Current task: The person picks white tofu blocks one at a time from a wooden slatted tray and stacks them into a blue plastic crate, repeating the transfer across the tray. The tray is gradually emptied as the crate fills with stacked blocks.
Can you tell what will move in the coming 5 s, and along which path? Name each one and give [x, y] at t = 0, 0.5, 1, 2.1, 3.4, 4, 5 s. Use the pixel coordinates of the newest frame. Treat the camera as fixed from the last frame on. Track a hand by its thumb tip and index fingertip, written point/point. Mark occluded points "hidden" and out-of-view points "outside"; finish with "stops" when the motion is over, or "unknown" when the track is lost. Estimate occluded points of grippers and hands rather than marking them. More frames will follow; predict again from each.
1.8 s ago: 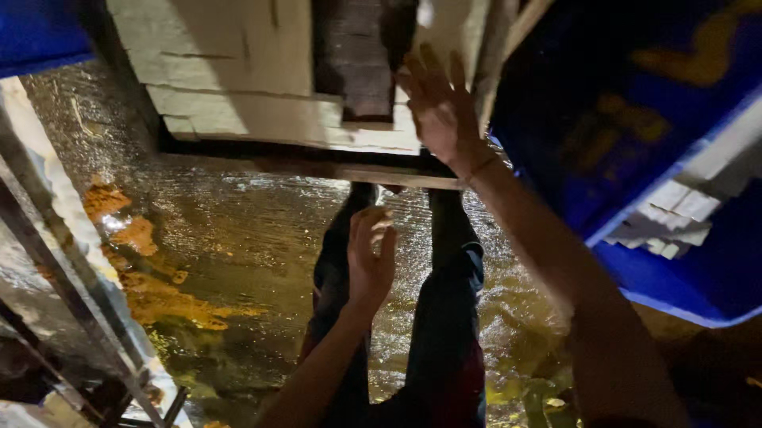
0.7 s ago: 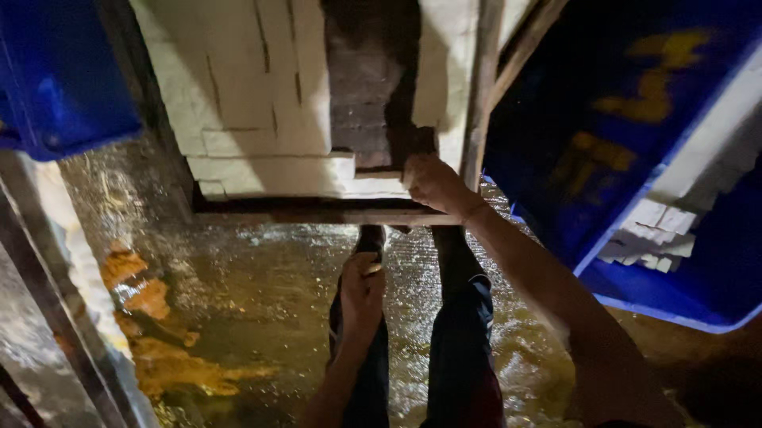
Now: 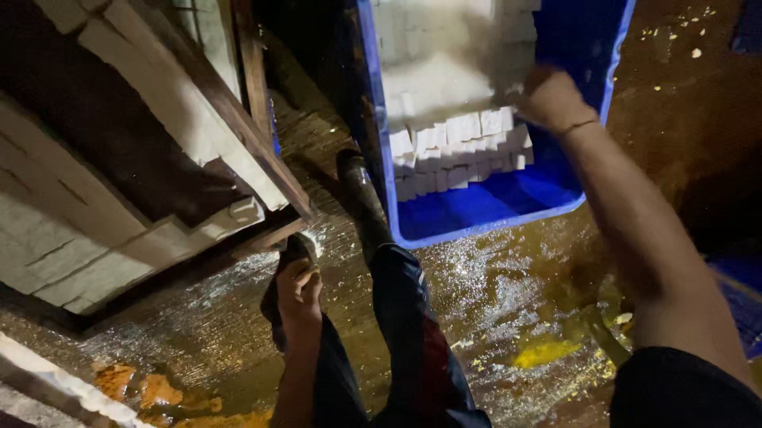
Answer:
white tofu stack: hidden outside hidden outside [93, 139] [124, 168] [133, 218]
white tofu stack: [185, 119] [185, 119] [185, 119] [185, 119] [185, 119] [188, 118] [168, 138]
left hand: [317, 272]/[307, 258] [271, 275]/[259, 263] [218, 319]/[211, 311] [226, 298]/[225, 289] [95, 137]/[95, 113] [121, 174]/[121, 147] [115, 214]/[128, 186]
right hand: [505, 98]/[515, 92] [365, 21]/outside unknown

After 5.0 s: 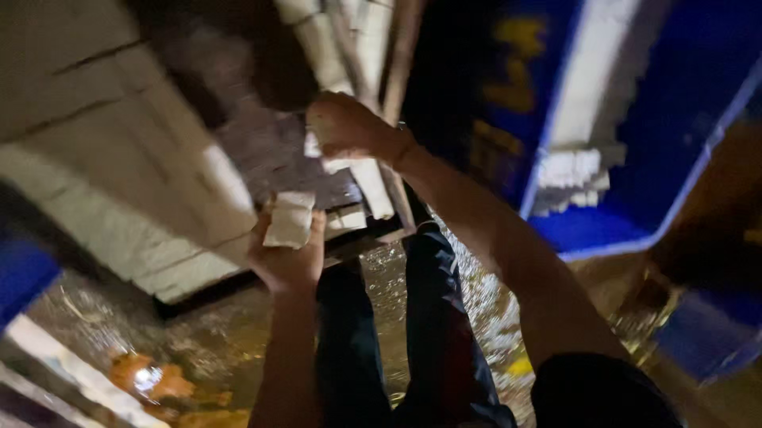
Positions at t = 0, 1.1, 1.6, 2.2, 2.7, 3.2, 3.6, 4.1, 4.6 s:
white tofu stack: [289, 220] [547, 188] hidden hidden hidden hidden hidden hidden hidden
white tofu stack: [324, 147] [505, 151] hidden hidden hidden hidden hidden hidden hidden
white tofu stack: [319, 53] [319, 53] [319, 53] [329, 151] [338, 150] [327, 252] [307, 292] [300, 302] [277, 321]
row of white tofu blocks: [343, 220] [343, 220] [343, 220] [343, 220] [343, 220] [343, 220] [331, 226] [317, 234] [303, 245]
left hand: [265, 213]/[277, 188] [515, 162]/[513, 156] [497, 243]/[497, 219] [348, 306]/[360, 279] [332, 298]/[346, 272] [310, 233]/[318, 214] [313, 274]/[310, 255] [302, 286]/[303, 267] [294, 299]/[285, 281]
right hand: [300, 160]/[287, 120] [547, 187]/[539, 170] [542, 129]/[541, 110] [320, 133]/[301, 105] [342, 147]/[329, 125] [330, 224]/[332, 201] [334, 211]/[351, 200] [307, 227]/[334, 198] [274, 241]/[296, 203]

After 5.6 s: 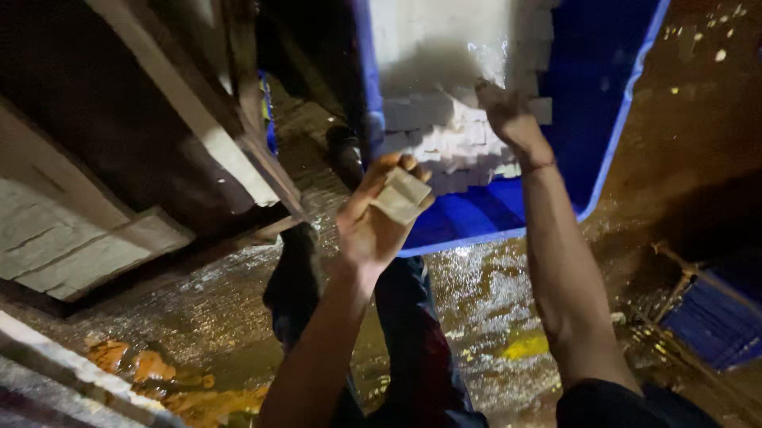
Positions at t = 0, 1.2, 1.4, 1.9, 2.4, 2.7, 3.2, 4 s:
white tofu edge pieces: hidden hidden outside outside outside outside outside [154, 5]
left hand: [374, 183]/[395, 157] [404, 195]/[384, 154] [218, 223]/[191, 205] [183, 264]/[162, 254] [172, 256]/[158, 244] [168, 261]/[155, 251] [172, 254]/[161, 243] [180, 250]/[169, 236]
right hand: [465, 89]/[465, 74] outside outside outside outside outside outside [190, 12]/outside

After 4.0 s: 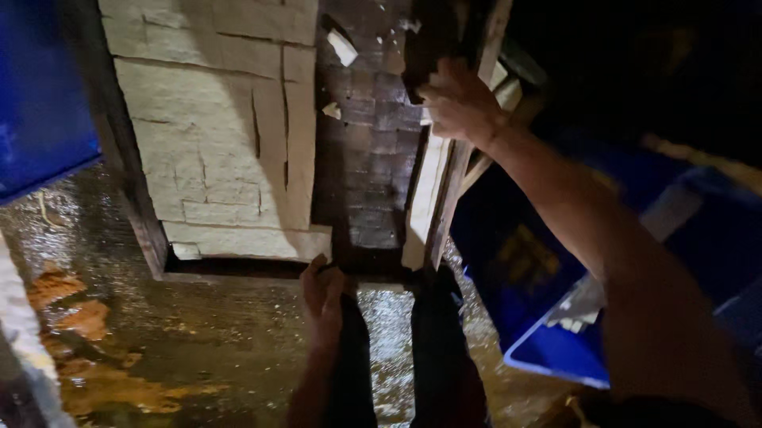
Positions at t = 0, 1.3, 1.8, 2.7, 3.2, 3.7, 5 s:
white tofu edge pieces: [431, 105] [600, 262] [597, 275] hidden hidden hidden hidden
left hand: [335, 273]/[323, 253] [605, 277]/[606, 260] [595, 280]/[607, 261] [598, 297]/[613, 275] [568, 395]/[577, 367] [386, 316]/[375, 296] [374, 272]/[360, 250]
right hand: [445, 119]/[436, 100] [587, 268]/[597, 253] [599, 264]/[588, 248] [590, 254]/[599, 235] [558, 242]/[575, 212] [432, 116]/[432, 88] [423, 175]/[426, 124]

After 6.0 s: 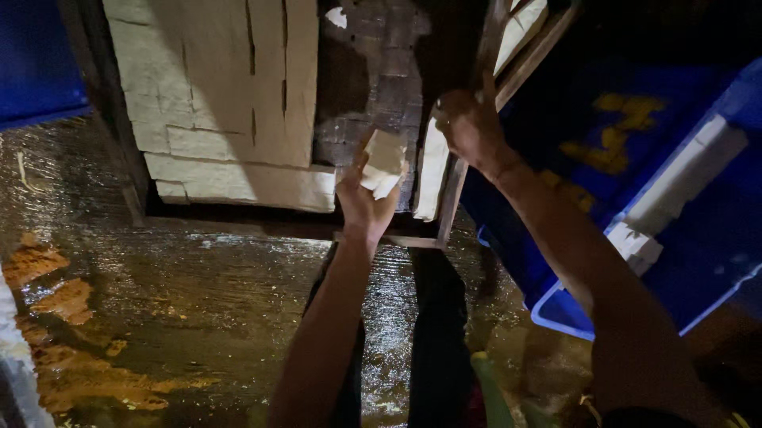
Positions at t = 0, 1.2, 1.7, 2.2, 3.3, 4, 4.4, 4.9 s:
tall white tofu stack: [383, 163] [366, 191] [383, 215] [550, 277] [580, 215] hidden hidden hidden
white tofu stack: [436, 145] [425, 181] [489, 215] [586, 185] hidden hidden hidden hidden
small white tofu stack: [425, 207] [425, 207] [425, 207] [425, 207] [425, 207] [425, 207] [423, 197] [410, 217]
left hand: [361, 152]/[377, 126] [365, 191]/[362, 162] [364, 202]/[389, 184] [529, 261]/[565, 252] [642, 184]/[589, 215] [425, 281]/[415, 262] [385, 288]/[373, 269] [369, 273]/[359, 256]
right hand: [438, 122]/[432, 106] [422, 191]/[419, 149] [472, 243]/[489, 183] [568, 168]/[586, 160] [599, 199]/[589, 186] [430, 189]/[425, 177] [420, 197]/[418, 186] [413, 214]/[410, 210]

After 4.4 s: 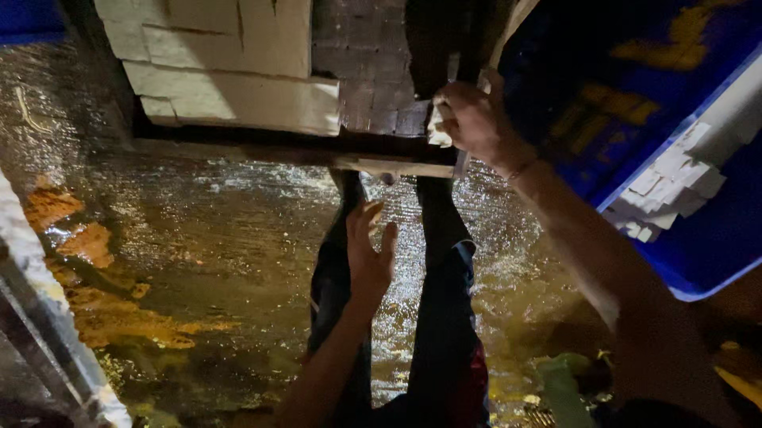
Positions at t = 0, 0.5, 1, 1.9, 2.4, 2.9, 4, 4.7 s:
small white tofu stack: [441, 124] [426, 150] [733, 146] hidden hidden hidden hidden hidden
white tofu stack: hidden hidden hidden hidden outside outside [674, 113] [624, 153]
left hand: [396, 222]/[383, 203] [378, 205]/[367, 187] [422, 216]/[411, 192] [351, 190]/[336, 164] [203, 242]/[206, 236] [214, 270]/[222, 264] [234, 264]/[241, 260] [282, 300]/[285, 295]
right hand: [436, 122]/[435, 108] [429, 145]/[425, 141] [709, 139]/[723, 122] outside unknown

